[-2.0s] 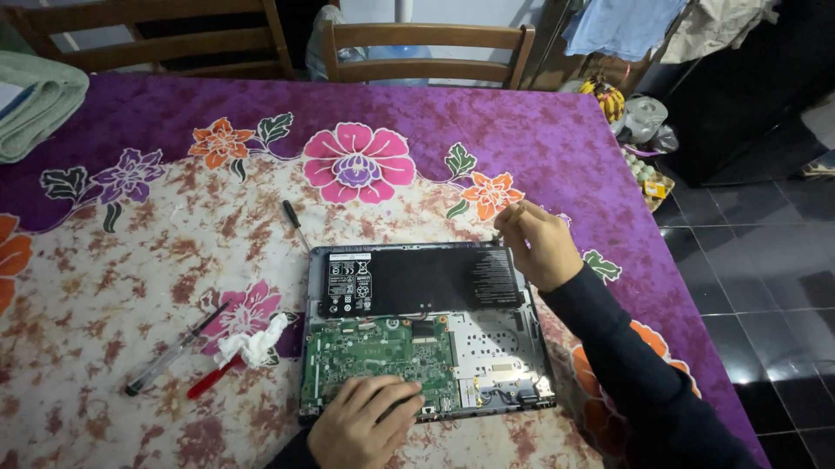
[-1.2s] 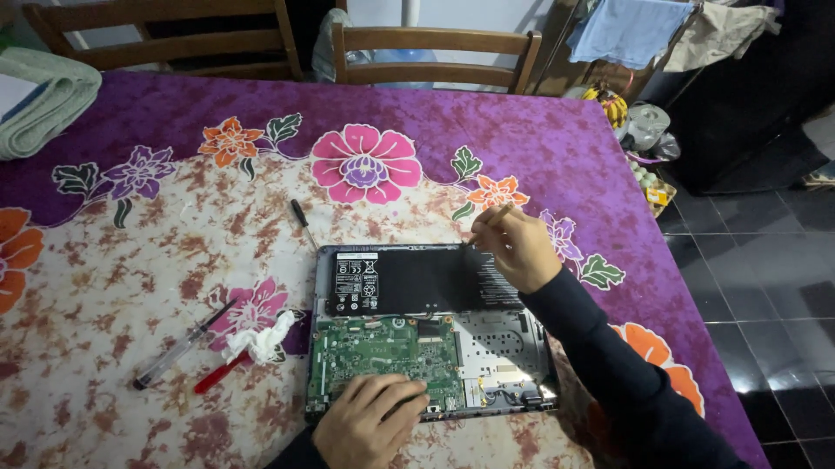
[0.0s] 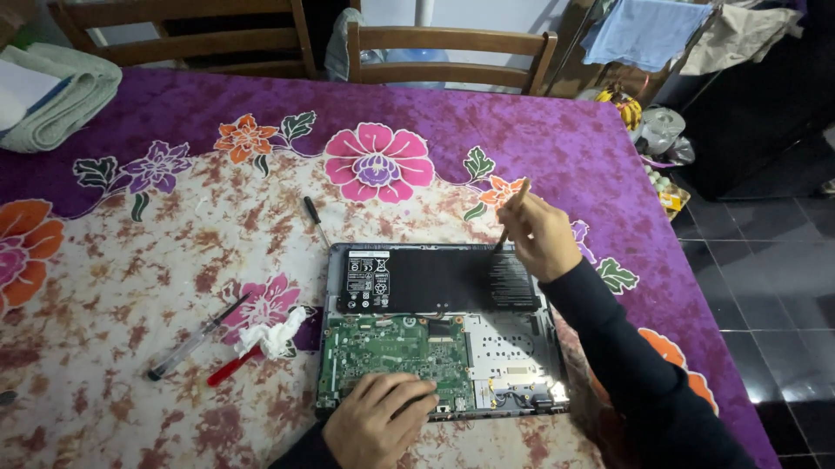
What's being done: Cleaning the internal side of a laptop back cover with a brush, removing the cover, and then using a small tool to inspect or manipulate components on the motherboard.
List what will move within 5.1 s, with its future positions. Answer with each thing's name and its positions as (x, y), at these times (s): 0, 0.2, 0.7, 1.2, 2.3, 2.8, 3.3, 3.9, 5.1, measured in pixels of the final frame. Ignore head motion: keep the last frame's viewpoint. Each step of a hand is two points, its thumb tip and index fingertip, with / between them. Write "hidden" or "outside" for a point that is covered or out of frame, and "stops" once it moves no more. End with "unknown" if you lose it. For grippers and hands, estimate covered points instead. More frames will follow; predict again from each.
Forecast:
small wooden-handled brush: (513, 215) (519, 213) (529, 216) (524, 214) (464, 222) (462, 221) (457, 220) (470, 214) (423, 224)
right hand: (504, 211)/(510, 221) (512, 210)/(515, 218) (525, 209)/(528, 220) (521, 209)/(525, 222) (457, 223)/(458, 230) (456, 219)/(456, 226) (453, 217)/(448, 226) (463, 212)/(462, 217) (416, 224)/(415, 228)

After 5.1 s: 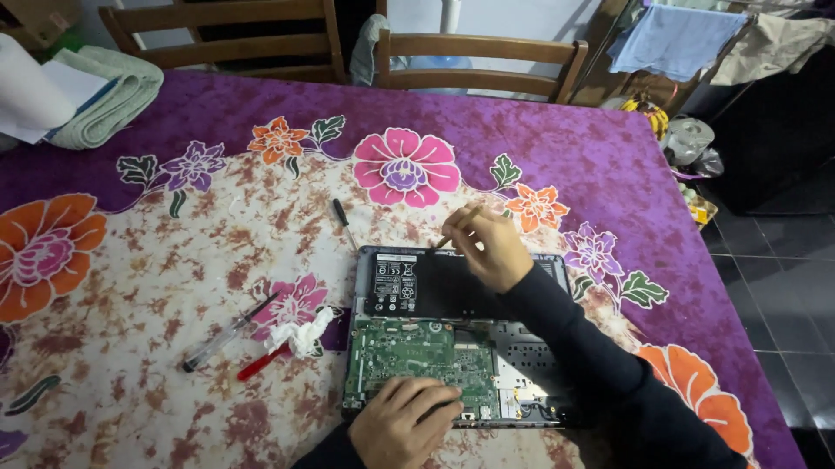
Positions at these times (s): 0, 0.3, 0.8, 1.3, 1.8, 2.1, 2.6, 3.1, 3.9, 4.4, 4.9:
small wooden-handled brush: (455, 229) (448, 225) (459, 226) (434, 230) (434, 226) (437, 223) (402, 226) (392, 225) (374, 243) (368, 241) (359, 247)
left hand: (456, 419)/(460, 405) (455, 417)/(460, 408) (459, 415)/(463, 403) (458, 412)/(462, 406) (462, 399)/(460, 406) (462, 396)/(461, 407) (463, 398)/(461, 406) (462, 407)/(459, 411) (461, 407)/(461, 409) (463, 414)/(461, 408) (459, 405)/(456, 413)
right hand: (448, 229)/(447, 233) (439, 225)/(440, 231) (451, 222)/(454, 232) (427, 230)/(425, 235) (427, 226)/(427, 230) (425, 224)/(426, 230) (391, 232)/(391, 236) (383, 229)/(382, 233) (362, 251)/(363, 261) (360, 241)/(365, 250) (349, 261)/(353, 268)

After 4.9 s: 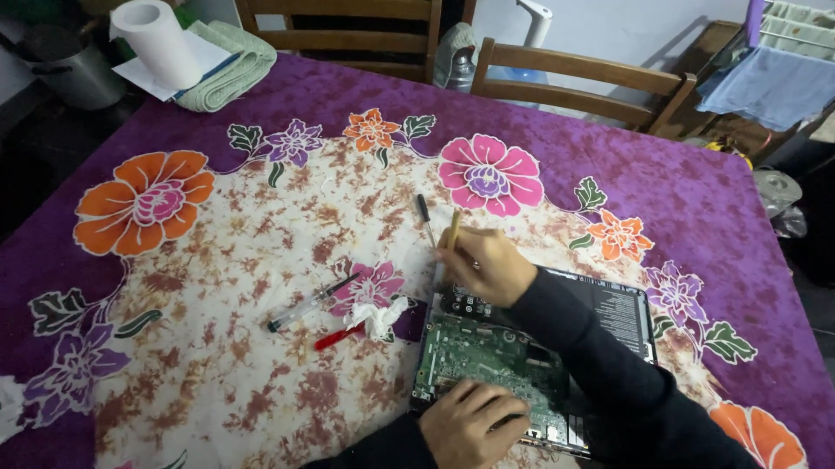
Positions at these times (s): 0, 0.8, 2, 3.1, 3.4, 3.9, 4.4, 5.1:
small wooden-handled brush: (450, 241) (452, 251) (459, 270) (429, 259) (407, 233) (398, 236) (420, 267) (434, 288)
left hand: (530, 415)/(525, 423) (529, 425)/(528, 421) (528, 418)/(526, 421) (527, 418)/(527, 421) (532, 437)/(527, 422) (524, 418)/(523, 423) stops
right hand: (439, 253)/(440, 261) (437, 260)/(438, 264) (450, 274)/(445, 282) (420, 266)/(434, 272) (406, 249)/(414, 258) (399, 256)/(406, 262) (416, 284)/(423, 287) (427, 297)/(421, 299)

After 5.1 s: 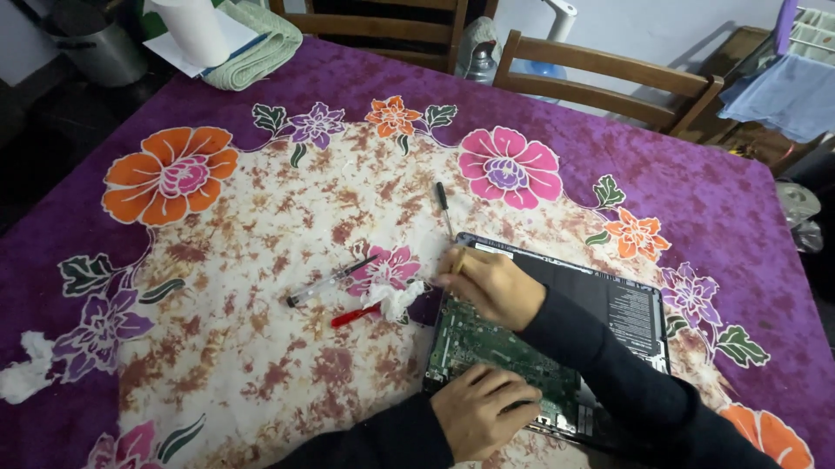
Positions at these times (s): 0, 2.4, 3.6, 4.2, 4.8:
small wooden-handled brush: (454, 271) (517, 311) (493, 308) stops
right hand: (447, 279)/(440, 281) (512, 313)/(509, 325) (480, 315)/(479, 324) (479, 324)/(463, 317) (481, 322)/(466, 314)

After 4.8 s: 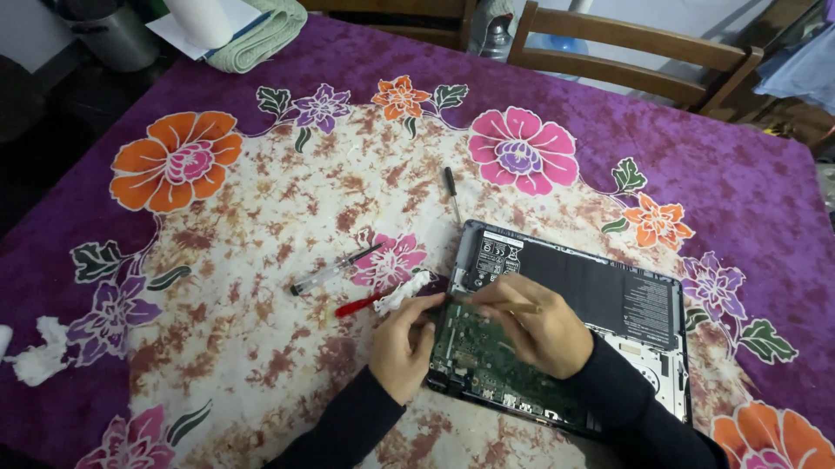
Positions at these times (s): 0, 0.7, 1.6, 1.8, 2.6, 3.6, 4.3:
small wooden-handled brush: (496, 305) (501, 300) (512, 304) (509, 335) (525, 346) (538, 384) (544, 417)
left hand: (426, 325)/(442, 297) (427, 319)/(442, 300) (425, 324)/(437, 299) (426, 327)/(438, 303) (428, 328)/(440, 305) (442, 334)/(442, 308) (439, 334)/(442, 312)
right hand: (484, 313)/(469, 305) (492, 306)/(475, 305) (495, 315)/(485, 316) (499, 336)/(485, 340) (520, 346)/(507, 347) (529, 381)/(520, 378) (544, 425)/(518, 402)

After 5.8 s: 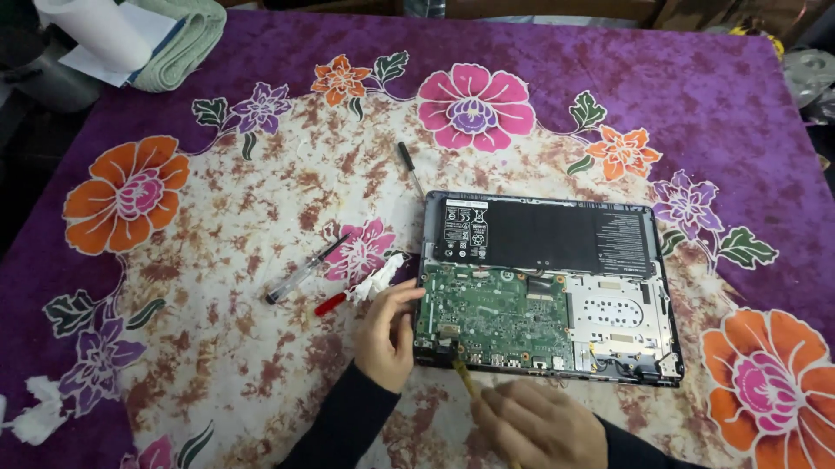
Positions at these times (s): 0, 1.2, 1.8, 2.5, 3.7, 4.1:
small wooden-handled brush: (480, 401) (526, 406) (510, 407) (531, 409) (545, 414) (563, 416)
left hand: (402, 315)/(420, 292) (403, 315)/(421, 294) (403, 316)/(417, 293) (405, 316)/(418, 293) (479, 363)/(468, 331) (480, 362)/(471, 333)
right hand: (471, 425)/(471, 406) (521, 438)/(521, 417) (507, 439)/(511, 424) (531, 443)/(531, 420) (544, 454)/(542, 441) (558, 464)/(561, 440)

